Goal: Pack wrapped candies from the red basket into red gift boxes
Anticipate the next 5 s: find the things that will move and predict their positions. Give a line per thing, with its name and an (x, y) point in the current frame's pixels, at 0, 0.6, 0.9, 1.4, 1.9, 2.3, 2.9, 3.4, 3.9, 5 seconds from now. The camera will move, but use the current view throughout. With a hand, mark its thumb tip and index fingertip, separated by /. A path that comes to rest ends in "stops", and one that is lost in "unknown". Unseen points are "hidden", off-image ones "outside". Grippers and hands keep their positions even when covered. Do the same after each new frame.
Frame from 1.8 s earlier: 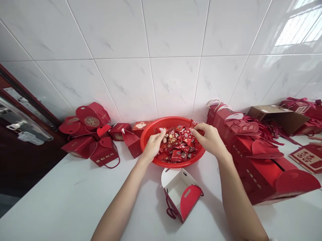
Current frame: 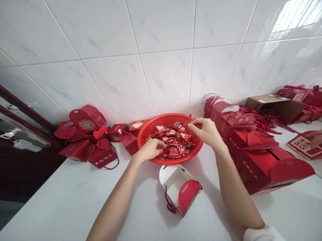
handful of red wrapped candies: (192, 120) (191, 120) (194, 119) (192, 123) (186, 121) (189, 121) (193, 120) (192, 120) (188, 129) (182, 153)
left hand: (162, 151)/(166, 150) (176, 159)/(171, 153) (182, 144)/(178, 141) (177, 136)/(175, 130) (185, 128)/(183, 127) (185, 133)/(186, 133) (170, 146)/(174, 139) (173, 137)/(174, 130) (170, 148)/(166, 132) (167, 188)/(170, 181)
right hand: (189, 125)/(191, 131) (188, 125)/(189, 130) (191, 124)/(191, 129) (193, 125)/(186, 117) (186, 124)/(184, 124) (188, 121)/(191, 123) (192, 121)/(195, 123) (190, 121)/(195, 122) (187, 129)/(192, 131) (180, 160)/(180, 162)

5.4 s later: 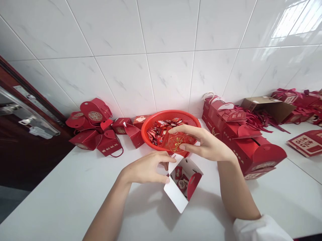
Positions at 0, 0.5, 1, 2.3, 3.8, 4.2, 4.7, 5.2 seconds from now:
small red gift box with cord handles: (183, 182) (173, 172) (170, 173) (174, 177) (176, 183) (172, 174) (217, 194) outside
handful of red wrapped candies: (179, 143) (178, 165) (170, 174) hidden hidden hidden hidden hidden
left hand: (169, 179)/(178, 164) (156, 167)/(169, 153) (156, 168)/(169, 153) (166, 170)/(169, 159) (166, 175)/(178, 159) (170, 156)/(176, 142) (169, 162)/(174, 150) (158, 144)/(160, 140)
right hand: (181, 146)/(168, 133) (184, 159)/(177, 165) (180, 160)/(172, 158) (181, 195)/(179, 165) (174, 174)/(175, 171) (172, 170)/(178, 170) (232, 149)/(225, 147) outside

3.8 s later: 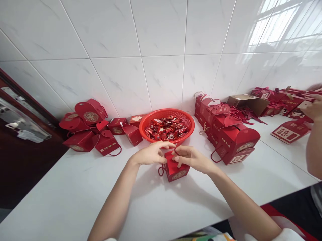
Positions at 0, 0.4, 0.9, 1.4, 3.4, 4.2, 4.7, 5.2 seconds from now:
small red gift box with cord handles: (176, 165) (173, 154) (203, 150) (304, 145) hidden (258, 149) stops
small red gift box with cord handles: (106, 143) (106, 143) (106, 143) (106, 143) (126, 144) (164, 174) (169, 171) (173, 167)
left hand: (167, 162)/(176, 149) (170, 140)/(173, 130) (170, 143)/(173, 135) (159, 131)/(160, 130) (117, 126)/(119, 128) (171, 163)/(170, 154) (158, 174)/(167, 154) (163, 174)/(165, 153)
right hand: (173, 158)/(173, 158) (172, 153)/(177, 155) (217, 128)/(212, 128) outside (236, 121)/(232, 118) (167, 182)/(167, 184) (175, 168)/(182, 161) (184, 177)/(185, 155)

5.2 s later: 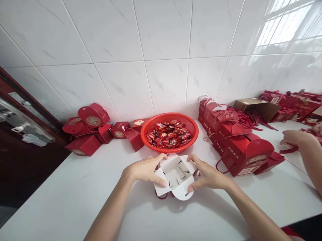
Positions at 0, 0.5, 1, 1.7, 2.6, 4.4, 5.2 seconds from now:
handful of red wrapped candies: hidden hidden hidden (174, 124) (185, 125) stops
left hand: (164, 187)/(166, 162) (163, 162)/(157, 158) unknown
right hand: (187, 191)/(188, 165) (185, 153)/(183, 149) (175, 127)/(173, 126) (172, 125)/(175, 126) (189, 117)/(189, 119) (186, 121)/(187, 117) (186, 121)/(186, 117)

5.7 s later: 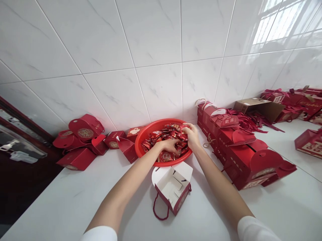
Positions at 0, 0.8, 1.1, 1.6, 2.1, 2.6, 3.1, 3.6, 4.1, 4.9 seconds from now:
handful of red wrapped candies: (183, 135) (182, 137) (182, 136) (183, 133) (180, 133) (176, 136) (175, 135) (177, 137) (178, 133) (175, 135)
left hand: (178, 156)/(182, 146) (183, 157)/(182, 154) (178, 153)/(178, 149) (165, 138)/(165, 132) (163, 131)/(164, 128) (166, 130)/(165, 128) (170, 135)/(169, 134) (165, 156)/(169, 152) (166, 137)/(165, 133) (173, 139)/(173, 136)
right hand: (183, 128)/(183, 125) (182, 128)/(182, 125) (184, 128)/(184, 124) (182, 128)/(184, 124) (178, 128)/(180, 127) (174, 130)/(177, 129) (172, 136)/(176, 132) (174, 134)/(179, 131) (171, 133)/(176, 130) (171, 135)/(172, 130)

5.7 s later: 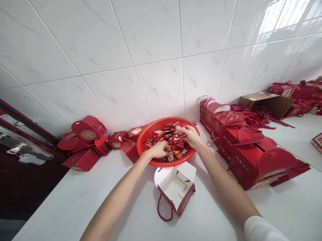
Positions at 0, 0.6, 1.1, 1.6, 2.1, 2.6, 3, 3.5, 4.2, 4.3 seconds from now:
handful of red wrapped candies: (180, 133) (179, 134) (178, 134) (180, 132) (181, 131) (181, 132) (182, 132) (174, 134) (173, 154) (174, 157)
left hand: (170, 154)/(169, 154) (166, 134)/(165, 134) (167, 157)/(173, 151) (163, 143)/(168, 137) (171, 155)/(176, 150) (171, 157)/(170, 154) (167, 155)/(172, 153) (163, 136)/(161, 136) (161, 164)/(162, 155) (161, 166)/(163, 163)
right hand: (175, 128)/(178, 129) (173, 131)/(177, 131) (174, 130)/(177, 131) (175, 128)/(177, 129) (176, 127)/(179, 129) (176, 128)/(178, 129) (176, 127)/(178, 129) (170, 131)/(172, 132) (168, 166)/(170, 158) (168, 168)/(170, 162)

